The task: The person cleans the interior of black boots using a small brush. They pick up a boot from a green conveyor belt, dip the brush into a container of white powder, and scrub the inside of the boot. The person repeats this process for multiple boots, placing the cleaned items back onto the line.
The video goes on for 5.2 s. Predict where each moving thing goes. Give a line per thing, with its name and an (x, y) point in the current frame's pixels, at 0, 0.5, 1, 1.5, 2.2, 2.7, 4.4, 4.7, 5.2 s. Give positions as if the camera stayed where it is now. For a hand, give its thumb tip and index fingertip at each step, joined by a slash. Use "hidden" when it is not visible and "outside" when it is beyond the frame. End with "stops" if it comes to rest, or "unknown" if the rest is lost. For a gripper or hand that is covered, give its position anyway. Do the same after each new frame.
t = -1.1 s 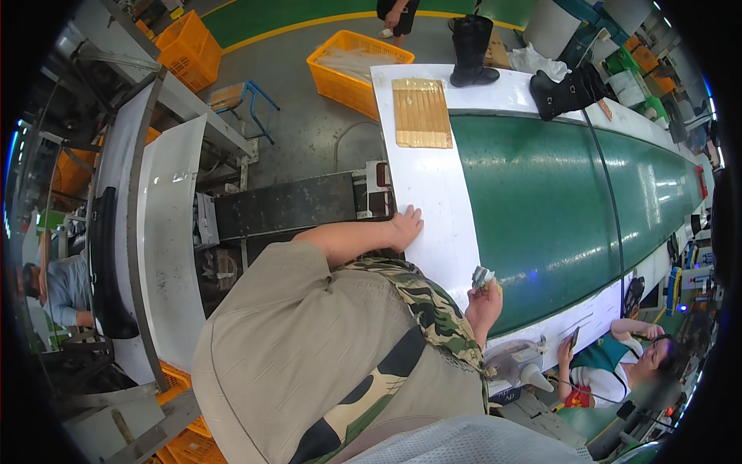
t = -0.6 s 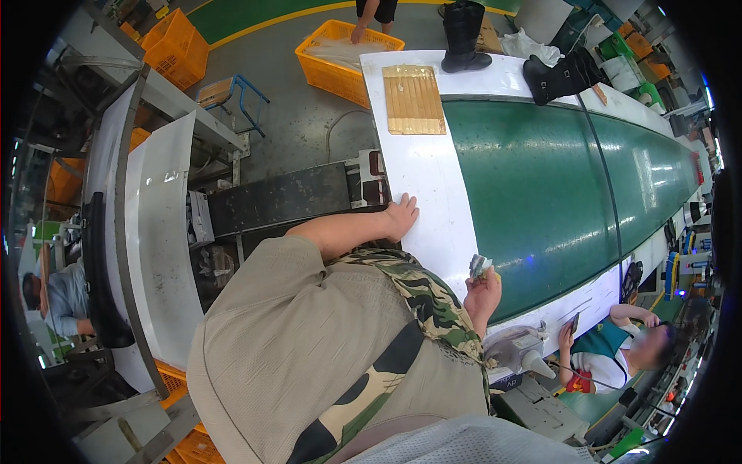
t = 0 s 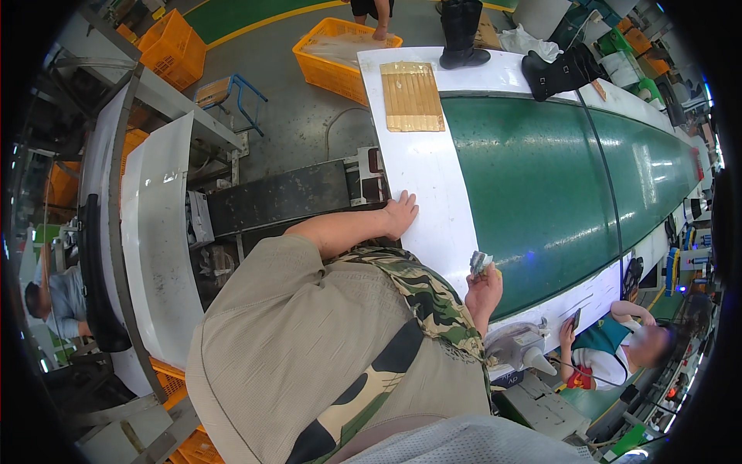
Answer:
small brush with wooden handle: (481, 263) (481, 263) (480, 262) (479, 262) (480, 261) (479, 260) (481, 260) (486, 265) (491, 275)
right hand: (494, 264)/(489, 265) (493, 265)/(488, 266) (493, 264)/(487, 266) (492, 264)/(487, 265) (492, 263)/(488, 264) (490, 263)/(487, 264) (492, 264)/(487, 266) (497, 270)/(492, 272) (497, 284)/(493, 285)

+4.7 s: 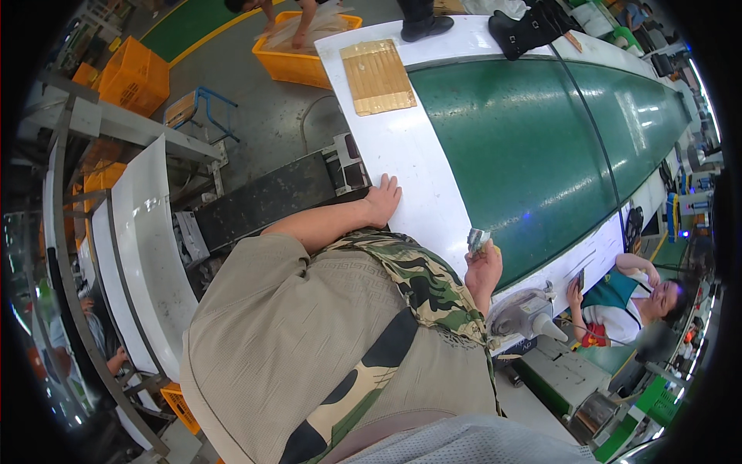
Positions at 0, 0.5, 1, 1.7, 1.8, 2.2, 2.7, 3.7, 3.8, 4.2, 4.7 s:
small brush with wooden handle: (479, 240) (486, 251) (491, 275) (493, 352) (497, 350) (505, 343) (507, 349) (507, 349) hidden hidden hidden
white plastic squeeze bottle: (545, 326) (545, 326) (545, 326) (545, 326) (545, 326) (545, 326) (545, 326) (536, 343) (525, 343) (514, 330) (512, 331)
left hand: (381, 216)/(397, 186) (381, 216)/(397, 190) (388, 214)/(386, 209) (396, 207)/(386, 200) (398, 207)/(388, 201) (394, 200)/(388, 193) (391, 199)/(394, 176) (391, 206)/(397, 177) (391, 206)/(397, 177) (388, 207)/(395, 177) (395, 211)/(400, 181)
right hand: (492, 241)/(487, 244) (494, 256)/(491, 257) (487, 273)/(484, 278) (490, 348)/(487, 350) (494, 347)/(492, 348) (502, 336)/(499, 337) (511, 348)/(507, 350) (547, 349)/(548, 352) (535, 348)/(537, 350) (516, 335)/(521, 334) (518, 333)/(524, 334)

